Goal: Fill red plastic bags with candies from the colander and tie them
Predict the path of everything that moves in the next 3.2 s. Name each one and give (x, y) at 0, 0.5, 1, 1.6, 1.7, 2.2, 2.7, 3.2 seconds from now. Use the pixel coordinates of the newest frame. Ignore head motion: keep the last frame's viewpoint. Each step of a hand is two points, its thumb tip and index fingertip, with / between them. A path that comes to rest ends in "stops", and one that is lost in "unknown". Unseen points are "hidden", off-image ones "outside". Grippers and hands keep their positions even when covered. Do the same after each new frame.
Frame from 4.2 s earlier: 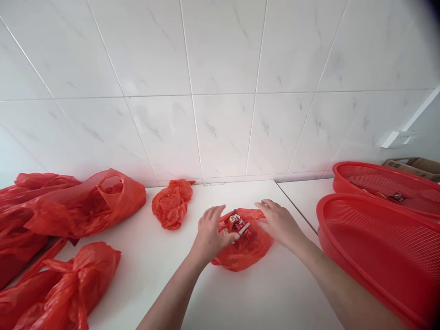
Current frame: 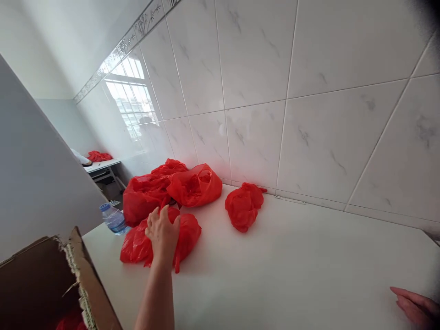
red plastic bag: hidden hidden hidden hidden hidden (360, 293) (343, 276) (343, 275)
red plastic bag: (242, 208) (242, 199) (232, 186) (282, 230) (286, 232) (239, 191) (246, 199) (252, 213)
left hand: (178, 214)/(172, 204) (251, 218)/(248, 208) (219, 186)/(223, 184) (259, 217)/(261, 217) (260, 218)/(263, 218) (222, 190)/(223, 186) (252, 214)/(233, 202) (303, 253)/(303, 247)

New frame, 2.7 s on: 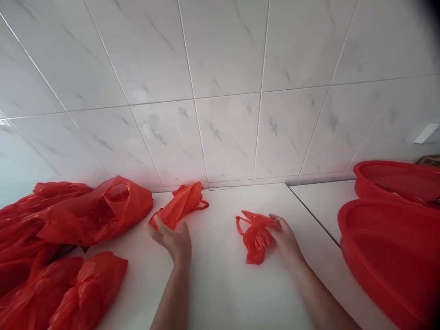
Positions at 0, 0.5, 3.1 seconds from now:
red plastic bag: (256, 236) (255, 236) (245, 245)
red plastic bag: (177, 206) (186, 218) (186, 218)
left hand: (186, 220)/(161, 216) (232, 233)/(231, 228) (206, 225)/(203, 222)
right hand: (267, 227)/(270, 216) (269, 222)/(268, 222) (257, 251)/(264, 254)

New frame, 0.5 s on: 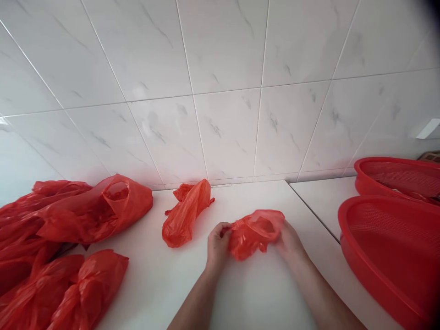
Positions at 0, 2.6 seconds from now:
red plastic bag: (254, 233) (244, 242)
left hand: (231, 230)/(231, 225) (206, 222)/(202, 219)
right hand: (268, 219)/(267, 219) (256, 248)/(263, 250)

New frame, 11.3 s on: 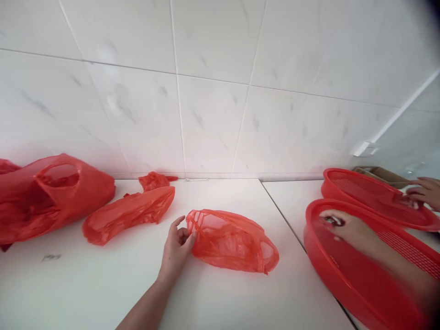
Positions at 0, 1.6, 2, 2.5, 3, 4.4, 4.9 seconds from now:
red plastic bag: (232, 242) (230, 235) (231, 236) (230, 236) (232, 236) (233, 231) (225, 254)
left hand: (196, 231)/(186, 217) (196, 231)/(188, 218) (195, 232)/(188, 219) (194, 232)/(188, 219) (195, 232)/(189, 219) (178, 197)/(183, 193) (207, 185)/(205, 182)

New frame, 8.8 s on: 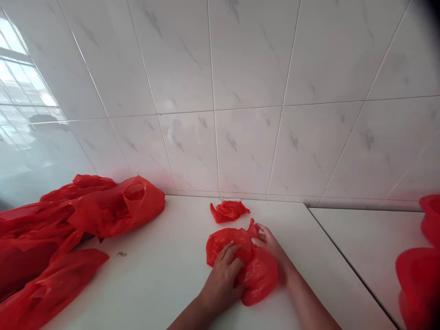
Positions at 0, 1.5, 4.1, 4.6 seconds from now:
red plastic bag: (244, 261) hidden (261, 301) (249, 280)
small crumpled red plastic bag: (229, 211) (266, 212) (260, 218) (260, 218)
left hand: (233, 281)/(244, 272) (277, 235)/(274, 223) unknown

